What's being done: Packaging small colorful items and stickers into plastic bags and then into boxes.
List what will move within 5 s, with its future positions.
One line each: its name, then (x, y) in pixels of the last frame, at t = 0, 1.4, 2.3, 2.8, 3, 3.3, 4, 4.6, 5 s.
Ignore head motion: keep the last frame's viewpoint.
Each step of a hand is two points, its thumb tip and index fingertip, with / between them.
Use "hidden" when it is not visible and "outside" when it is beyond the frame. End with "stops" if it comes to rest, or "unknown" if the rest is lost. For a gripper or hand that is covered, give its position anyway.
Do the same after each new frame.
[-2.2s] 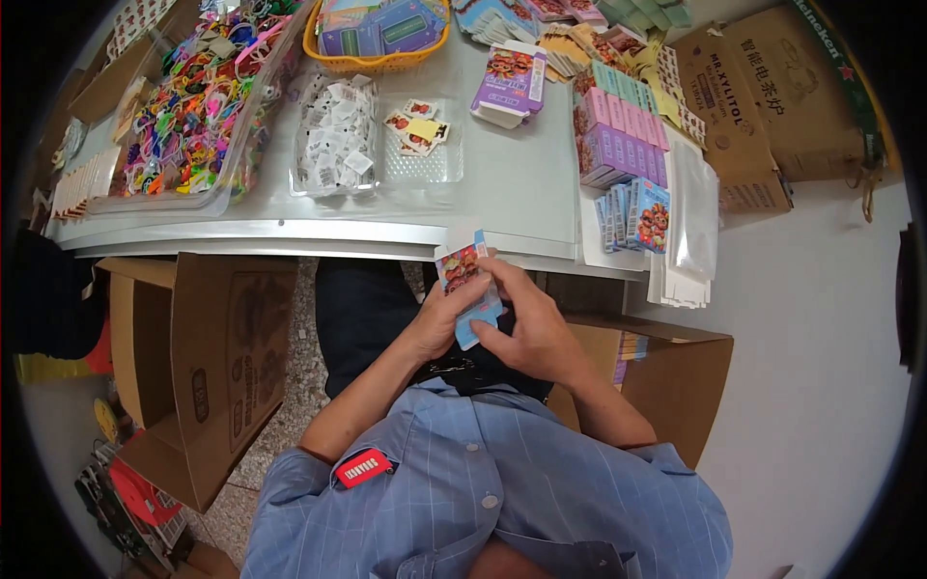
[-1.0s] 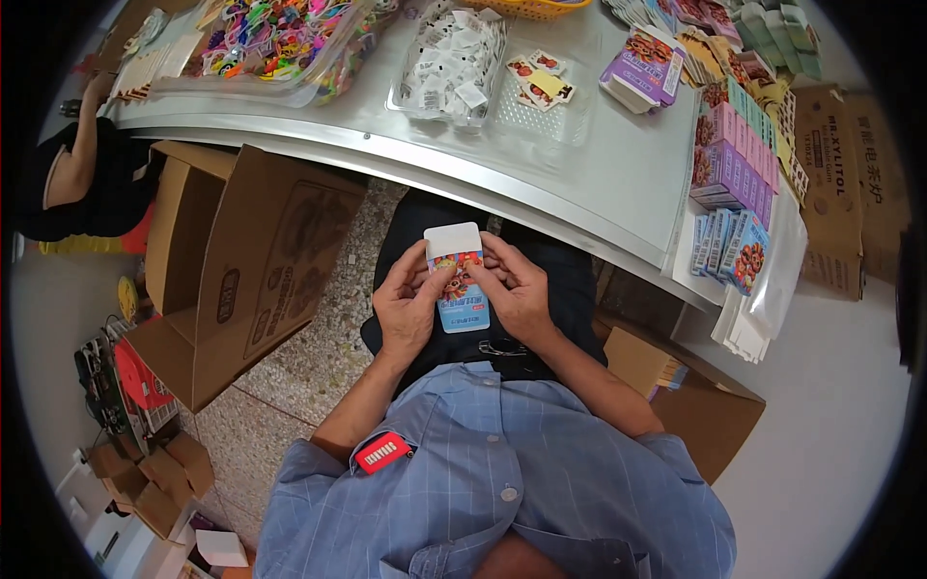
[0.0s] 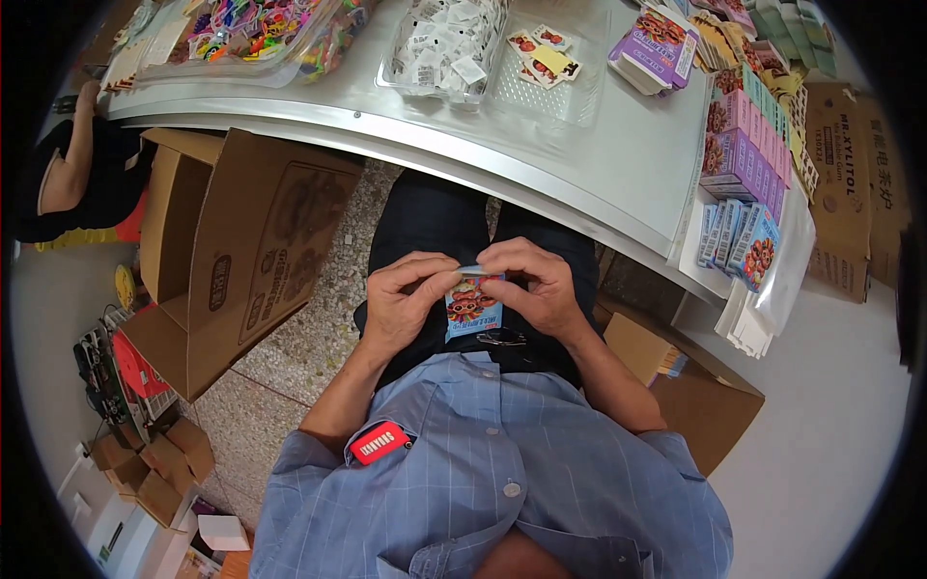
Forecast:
small blue printed carton: (472, 303) (413, 262) (449, 233) (469, 223) (475, 220) (475, 221) (480, 216) (477, 220) (465, 212)
yellow-backed sticker: (550, 61) (550, 61) (536, 103) (525, 136) (496, 194) (492, 193) hidden hidden hidden
left hand: (452, 280)/(455, 269) (358, 236)/(421, 231) (459, 234)/(453, 216) (472, 240)/(458, 208) (481, 240)/(468, 202) (480, 244)/(471, 208) (481, 240)/(471, 203) (478, 242)/(471, 210) (470, 233)/(460, 199)
right hand: (494, 280)/(487, 266) (476, 297)/(474, 293) (560, 60)/(562, 53) (551, 127)/(537, 118) (519, 195)/(509, 183) (513, 195)/(505, 180) (505, 40)/(494, 21) (495, 30)/(495, 23) (493, 2)/outside

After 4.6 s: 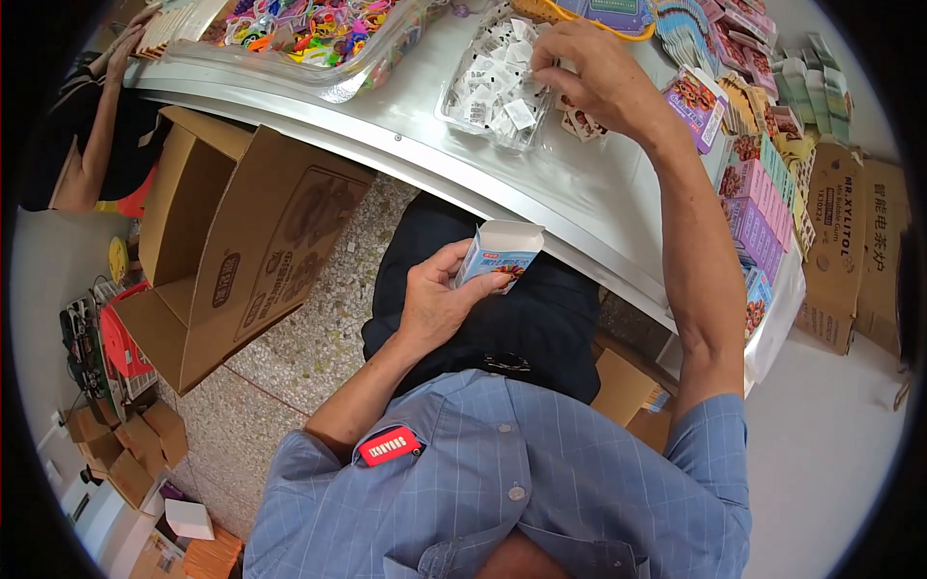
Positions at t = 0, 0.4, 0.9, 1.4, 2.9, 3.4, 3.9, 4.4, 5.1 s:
small blue printed carton: (500, 256) (490, 248) (487, 242) (482, 235) (498, 232) (468, 273) (450, 247) (442, 247) (422, 223)
small white sachet: hidden (533, 47) (542, 52) (545, 64) hidden hidden hidden hidden hidden
left hand: (499, 278)/(494, 245) (493, 269)/(486, 234) (489, 263)/(481, 231) (485, 255)/(475, 223) (501, 254)/(492, 220) (465, 289)/(464, 262) (449, 260)/(448, 242) (441, 265)/(437, 237) (419, 240)/(415, 214)
right hand: (547, 74)/(547, 67) (553, 48)/(547, 43) (558, 48)/(558, 50) (561, 56)/(563, 49) (575, 78)/(583, 67) (491, 286)/(505, 241) (573, 5)/outside outside unknown

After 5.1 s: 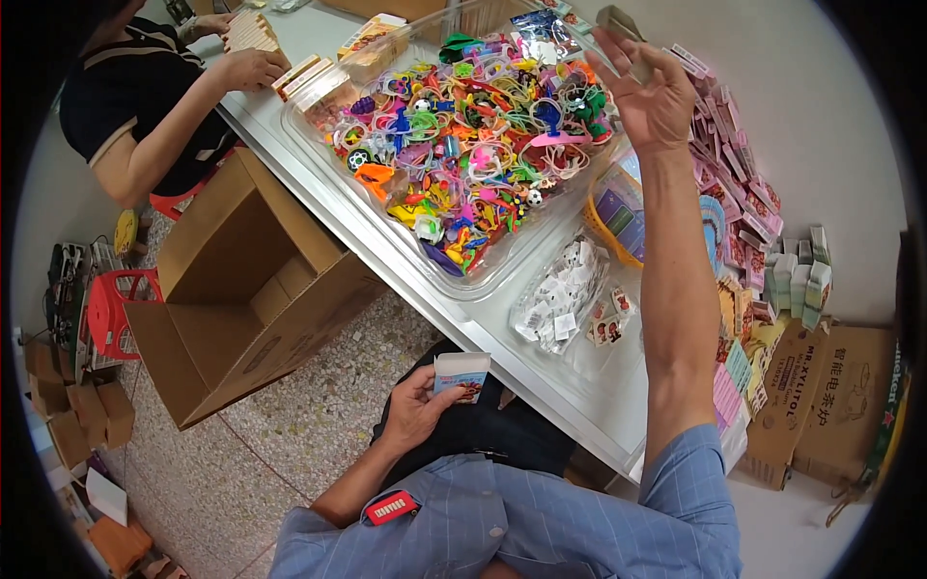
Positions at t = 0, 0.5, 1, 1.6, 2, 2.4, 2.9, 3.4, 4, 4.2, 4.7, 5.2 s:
small blue printed carton: (461, 378) (458, 376) (462, 380) (449, 366) (444, 368) (446, 372) (496, 368) (521, 399) (498, 420) (505, 420) (488, 427) (486, 435)
small gray-beige toy: (623, 35) (630, 91) (514, 82) (522, 93) (498, 80) (529, 61) (638, 313) (584, 385) (544, 430) (540, 423) hidden hidden
left hand: (456, 391)/(455, 367) (454, 389)/(454, 366) (458, 394)/(455, 370) (449, 379)/(446, 358) (444, 383)/(441, 363) (445, 387)/(441, 365) (492, 387)/(489, 357) (528, 421)/(530, 395) (498, 437)/(502, 415) (503, 438)/(508, 416) (497, 438)/(503, 419) (494, 447)/(496, 428)
right hand: (648, 48)/(630, 39) (634, 39)/(626, 49) (499, 85)/(509, 79) (500, 92)/(514, 85) (501, 80)/(496, 71) (519, 63)/(519, 58) (621, 331)/(604, 323) (570, 411)/(550, 399) (526, 429)/(528, 417) (525, 419)/(533, 407) (501, 442)/(505, 428) (513, 447)/(495, 438)

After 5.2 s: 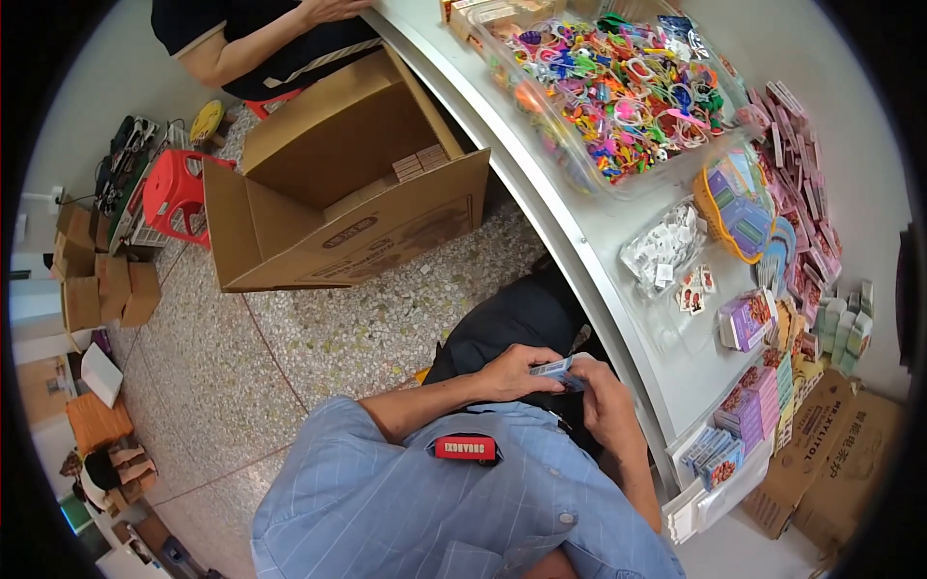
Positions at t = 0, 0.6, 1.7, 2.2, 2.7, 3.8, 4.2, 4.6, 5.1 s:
small blue printed carton: (558, 372) (561, 369) (560, 371) (554, 368) (554, 368) (556, 360) (556, 355) (554, 355) (542, 354)
left hand: (558, 389)/(564, 373) (560, 387)/(566, 370) (558, 386)/(564, 367) (549, 384)/(557, 362) (546, 384)/(553, 363) (551, 380)/(554, 361) (547, 372)/(551, 352) (546, 378)/(547, 357) (530, 371)/(527, 348)
right hand: (584, 388)/(574, 371) (583, 373)/(587, 363) (564, 391)/(572, 376) (553, 389)/(563, 378) (556, 387)/(563, 370) (584, 366)/(584, 357) (601, 358)/(601, 341) (571, 370)/(579, 342) (576, 355)/(563, 342)

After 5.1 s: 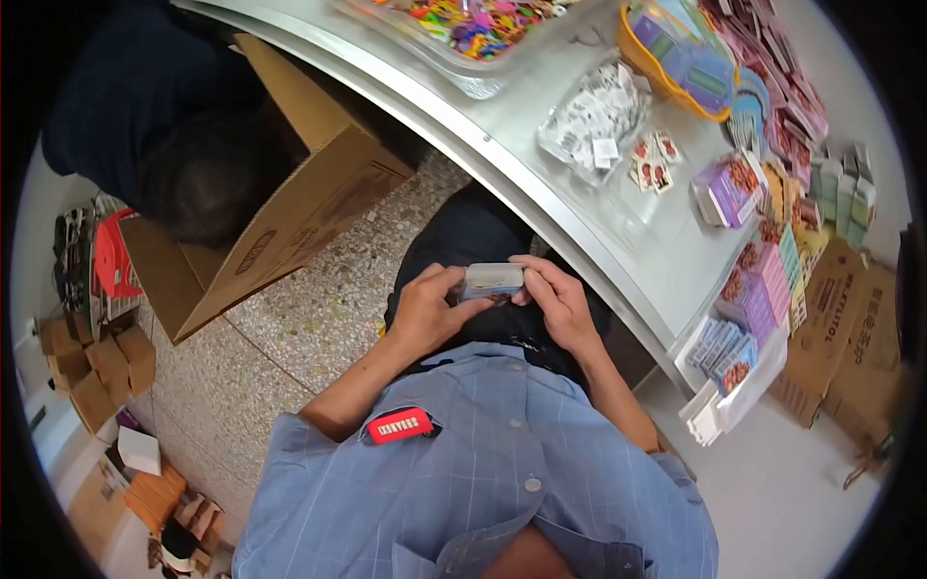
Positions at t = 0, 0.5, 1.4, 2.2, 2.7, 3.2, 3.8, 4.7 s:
small blue printed carton: (491, 282) (495, 292) (492, 288) (490, 292) (498, 288) (649, 322) (743, 378) (727, 368)
left hand: (484, 304)/(474, 280) (470, 292)/(478, 276) (472, 276)/(480, 263) (475, 279)/(482, 274) (481, 289)/(484, 277) (629, 305)/(633, 289) (757, 361)/(737, 350) (744, 370)/(729, 348)
right hand: (530, 274)/(513, 262) (517, 283)/(506, 274) (512, 275)/(502, 263) (511, 283)/(504, 274) (510, 302)/(514, 273) (613, 349)/(680, 327) (739, 384)/(746, 391) (732, 380)/(717, 361)

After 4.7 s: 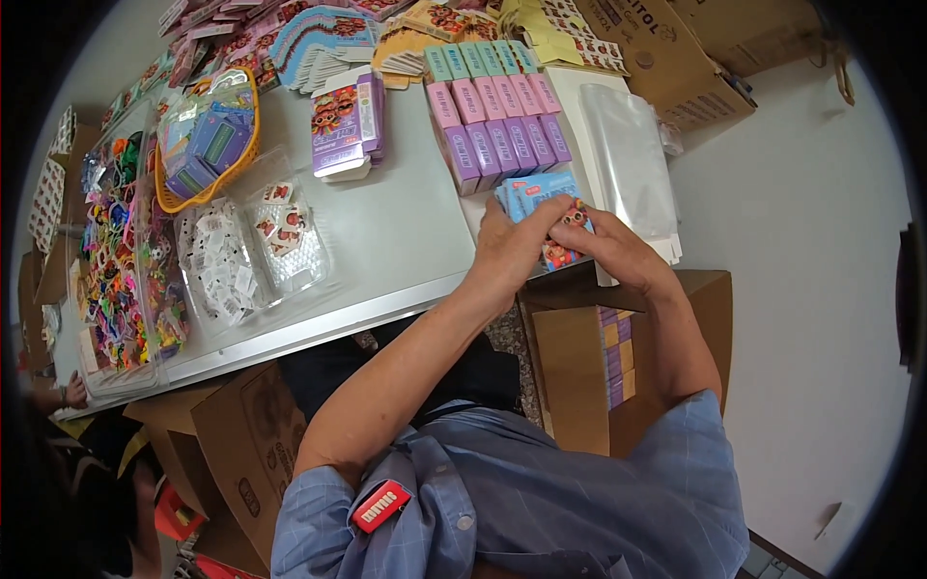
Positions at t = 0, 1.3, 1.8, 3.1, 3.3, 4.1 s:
bunch of blue printed cartons: (537, 213) (571, 241) (569, 228) (553, 229) (543, 223) (532, 219)
left hand: (562, 201)/(539, 196) (566, 285)/(537, 185) (542, 269)/(568, 160) (495, 255)/(563, 191) (495, 249)/(560, 187) (483, 254)/(549, 190)
right hand: (556, 230)/(542, 223) (553, 319)/(596, 202) (520, 275)/(614, 207) (485, 275)/(597, 219) (483, 268)/(592, 213) (476, 270)/(574, 213)

